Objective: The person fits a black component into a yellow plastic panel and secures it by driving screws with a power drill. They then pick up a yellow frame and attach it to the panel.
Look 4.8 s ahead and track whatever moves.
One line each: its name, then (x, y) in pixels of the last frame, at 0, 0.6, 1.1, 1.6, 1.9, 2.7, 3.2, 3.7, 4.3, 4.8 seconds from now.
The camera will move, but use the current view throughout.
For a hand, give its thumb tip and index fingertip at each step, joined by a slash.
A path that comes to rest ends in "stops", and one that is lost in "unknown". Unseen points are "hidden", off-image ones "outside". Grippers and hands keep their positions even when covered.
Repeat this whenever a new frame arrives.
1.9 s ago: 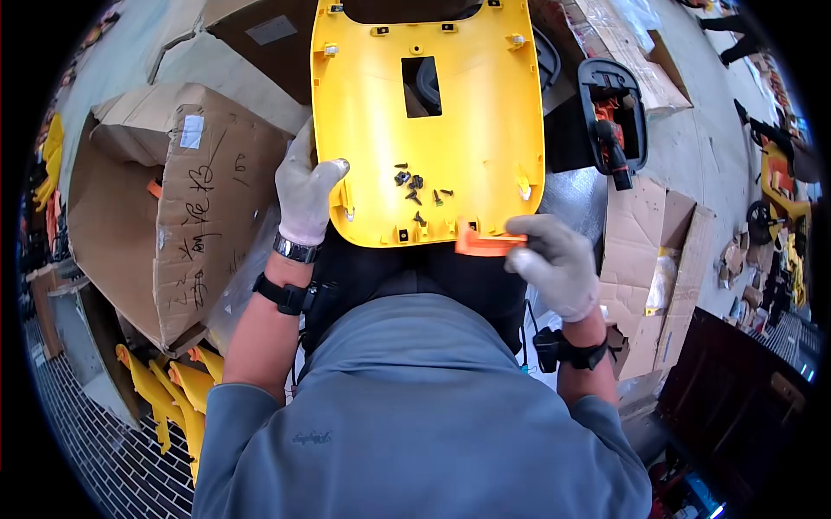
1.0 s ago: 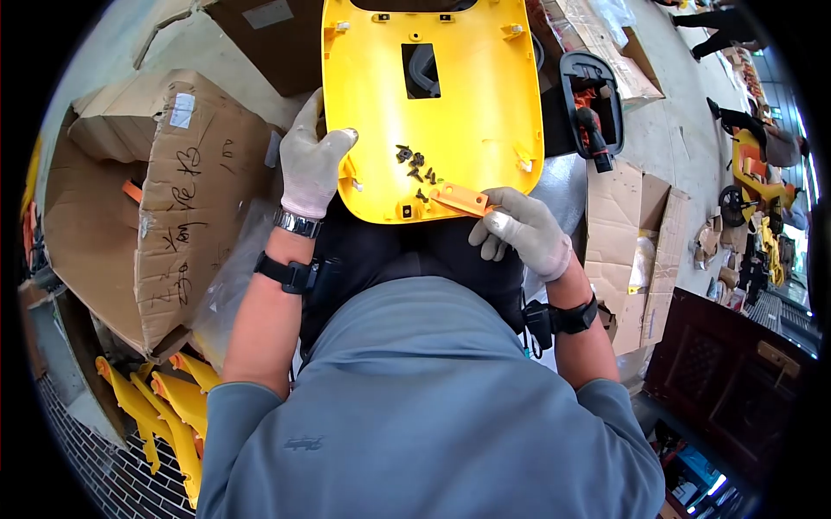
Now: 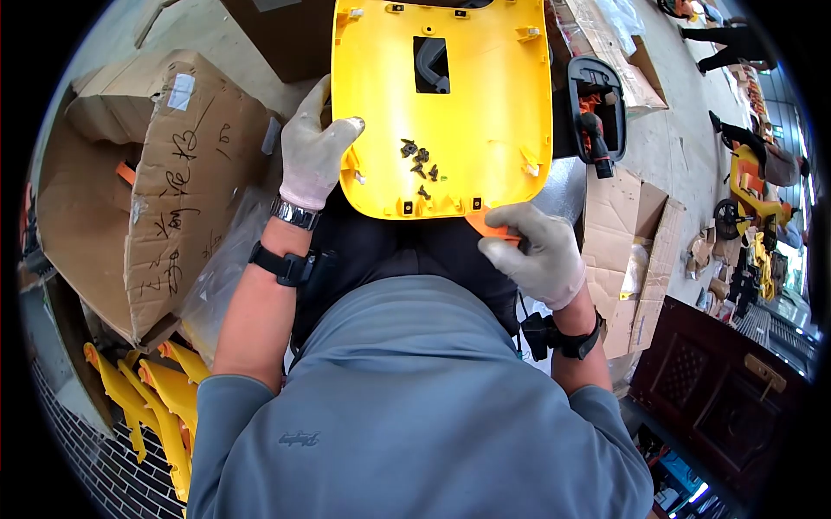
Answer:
orange plastic clip: (492, 226) (437, 222) (452, 226) (454, 223) (439, 222) (427, 215) (430, 217) (428, 212) (427, 211) (429, 201)
left hand: (352, 118)/(342, 81) (352, 119)/(340, 80) (353, 118)/(340, 78) (352, 118)/(341, 79) (352, 117)/(342, 78) (350, 120)/(338, 81) (353, 118)/(339, 80) (354, 119)/(339, 81) (359, 115)/(347, 83) (416, 230)/(431, 216)
right hand: (490, 239)/(493, 223) (454, 221)/(434, 208) (460, 208)/(466, 202) (468, 215)/(463, 206) (456, 214)/(444, 209) (437, 209)/(435, 201) (443, 208)/(440, 201) (441, 203)/(442, 198) stops

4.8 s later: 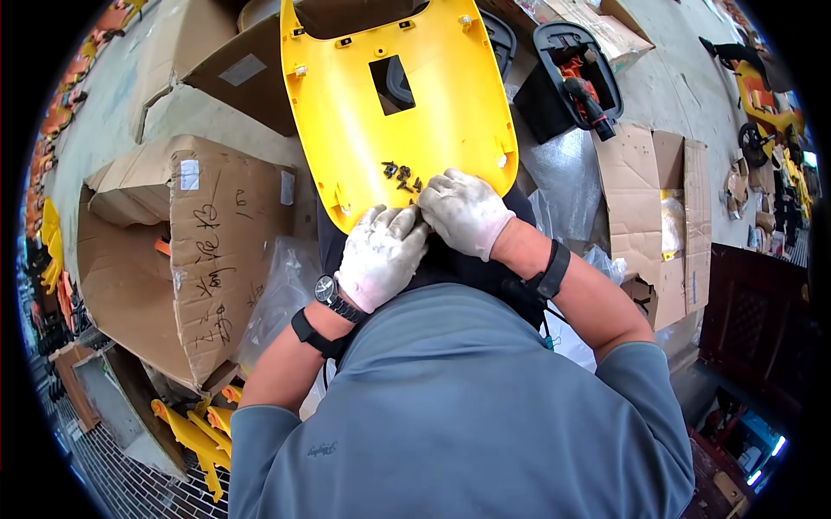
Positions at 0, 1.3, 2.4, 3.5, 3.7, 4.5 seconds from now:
yellow plastic panel: (401, 123) (417, 135) (430, 145) (426, 143) (423, 142) (414, 140)
orange plastic clip: (419, 215) (433, 227) (442, 235) (434, 232) stops
left hand: (414, 245)/(423, 228) (408, 243)/(417, 230) (412, 243)/(419, 229) (408, 243)/(412, 227) (406, 248)/(411, 238) (407, 251)/(409, 243)
right hand: (428, 214)/(428, 208) (469, 232)/(459, 218) (466, 222)/(453, 213) (464, 219)/(455, 209) (467, 227)/(456, 219) (463, 237)/(457, 221)

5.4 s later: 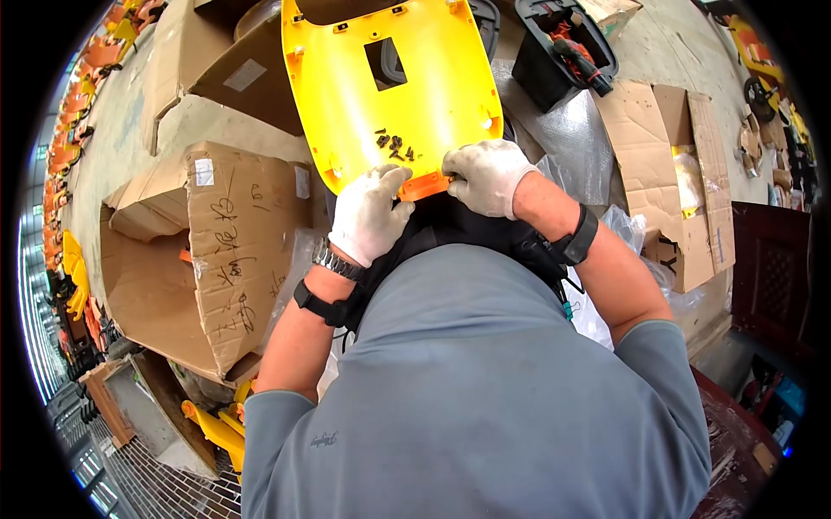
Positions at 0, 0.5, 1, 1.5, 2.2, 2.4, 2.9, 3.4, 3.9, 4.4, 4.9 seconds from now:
yellow plastic panel: (395, 100) (390, 97) (388, 99) (392, 101) (394, 102) (394, 101) (393, 100) (388, 99) (372, 99) stops
left hand: (406, 205)/(407, 176) (404, 204)/(411, 180) (405, 208)/(406, 165) (406, 207)/(409, 163) (407, 206)/(403, 168) (404, 207)/(395, 175) (407, 205)/(396, 182) (352, 203)/(327, 201) (344, 174)/(318, 147) stops
right hand: (460, 185)/(457, 176) (433, 163)/(433, 158) (412, 156)/(413, 149) (416, 156)/(414, 148) (450, 194)/(448, 170) (447, 192)/(444, 171) (450, 188)/(448, 172) (446, 190)/(434, 170) (435, 186)/(415, 168) (429, 185)/(418, 168) (428, 195)/(409, 169)

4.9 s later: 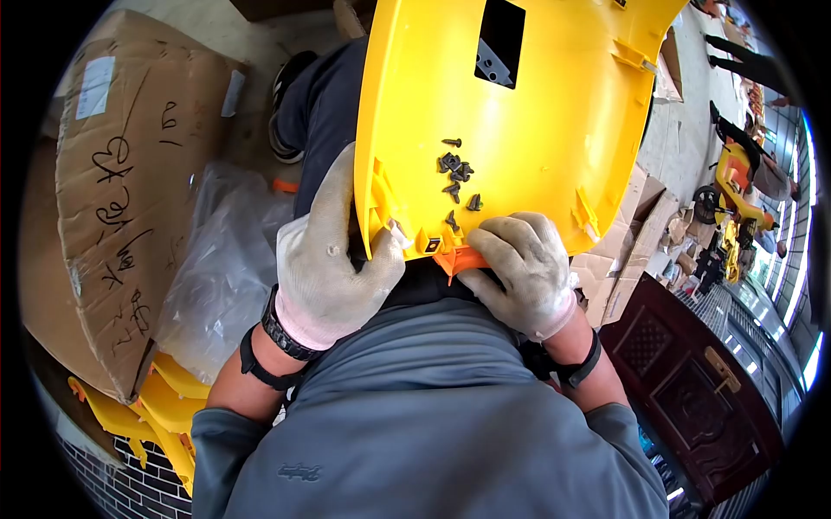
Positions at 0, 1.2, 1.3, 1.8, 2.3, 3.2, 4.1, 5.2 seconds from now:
yellow plastic panel: (492, 104) (497, 105) (498, 107) (499, 109) (526, 95) (499, 109) (561, 84) (518, 118)
orange plastic clip: (284, 187) (284, 187) (284, 187) (284, 187) (284, 187) (284, 187) (284, 187) (279, 280)
left hand: (388, 226)/(362, 139) (382, 222)/(364, 141) (382, 224)/(364, 143) (384, 221)/(363, 142) (258, 158)/(266, 163) (289, 154)/(284, 152) (325, 174)/(323, 171) (254, 231)/(255, 226)
right hand: (473, 270)/(476, 238) (487, 264)/(479, 251) (487, 260)/(480, 251) (482, 262)/(477, 254) (482, 248)/(475, 237) (478, 262)/(474, 247) (492, 252)/(485, 239) (488, 260)/(478, 243)

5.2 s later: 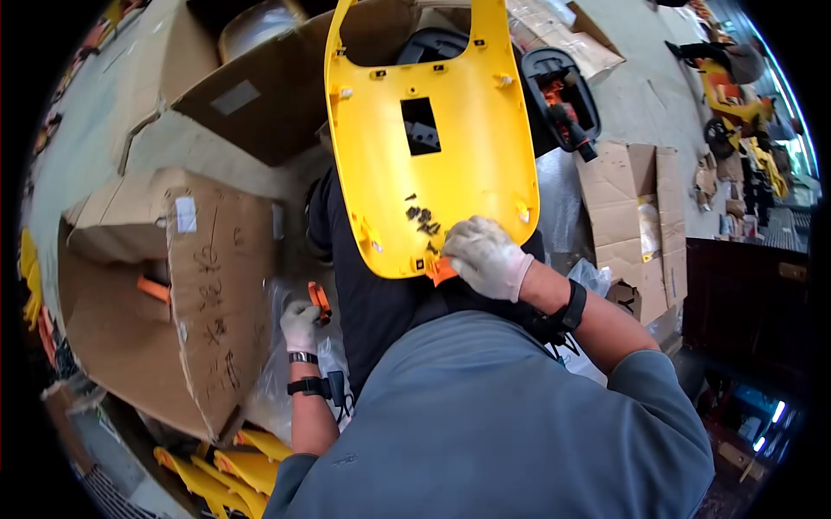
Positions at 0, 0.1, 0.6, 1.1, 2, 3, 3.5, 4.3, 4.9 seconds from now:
orange plastic clip: (441, 269) (440, 270) (443, 272) (440, 268) (439, 273) (453, 262) (470, 267) stops
orange plastic clip: (318, 301) (311, 320) (377, 262) (338, 255) (343, 252) (366, 264) (398, 268) (476, 222) (496, 184)
red and gray power drill: (569, 126) (569, 126) (569, 126) (569, 126) (569, 126) (569, 126) (569, 126) (571, 123) (595, 121)
left hand: (315, 308)/(316, 305) (300, 318)/(295, 299) (397, 252)/(367, 233) (381, 254)/(354, 213) (378, 254)/(364, 207) (385, 254)/(374, 218) (386, 259)/(370, 222) (379, 260)/(365, 238) (392, 256)/(379, 226)
right hand: (455, 262)/(448, 255) (456, 261)/(449, 253) (454, 262)/(450, 257) (456, 260)/(450, 254) (439, 287)/(425, 266) (466, 256)/(462, 240) (547, 220)/(540, 209) (578, 136)/(586, 126) (586, 126)/(586, 126)

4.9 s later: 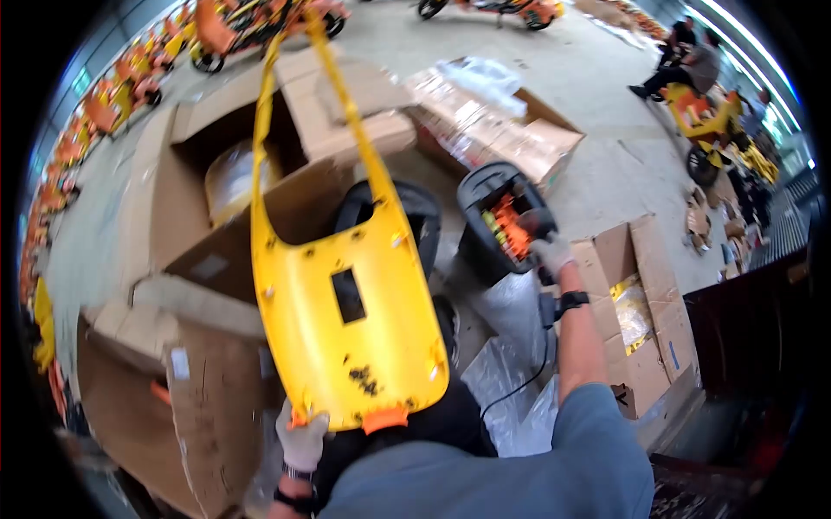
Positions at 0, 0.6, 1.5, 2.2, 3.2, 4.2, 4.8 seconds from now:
orange plastic clip: (297, 419) (307, 423) (251, 427) (348, 351) hidden hidden hidden
red and gray power drill: (541, 234) (461, 406) (415, 409) (419, 409) (430, 409) (435, 424) (445, 417)
small black screw: hidden (350, 375) (350, 375) (350, 375) (354, 375) (386, 390) (388, 390)
left hand: (323, 417)/(313, 392) (326, 422)/(314, 395) (270, 426)/(263, 410) (335, 359)/(352, 334) (343, 376)/(349, 362) (356, 393)/(364, 385) (350, 379)/(356, 371)
right hand: (531, 244)/(533, 242) (465, 440)/(457, 396) (420, 432)/(416, 406) (422, 437)/(416, 393) (430, 437)/(427, 394) (442, 438)/(443, 396) (445, 441)/(443, 395)

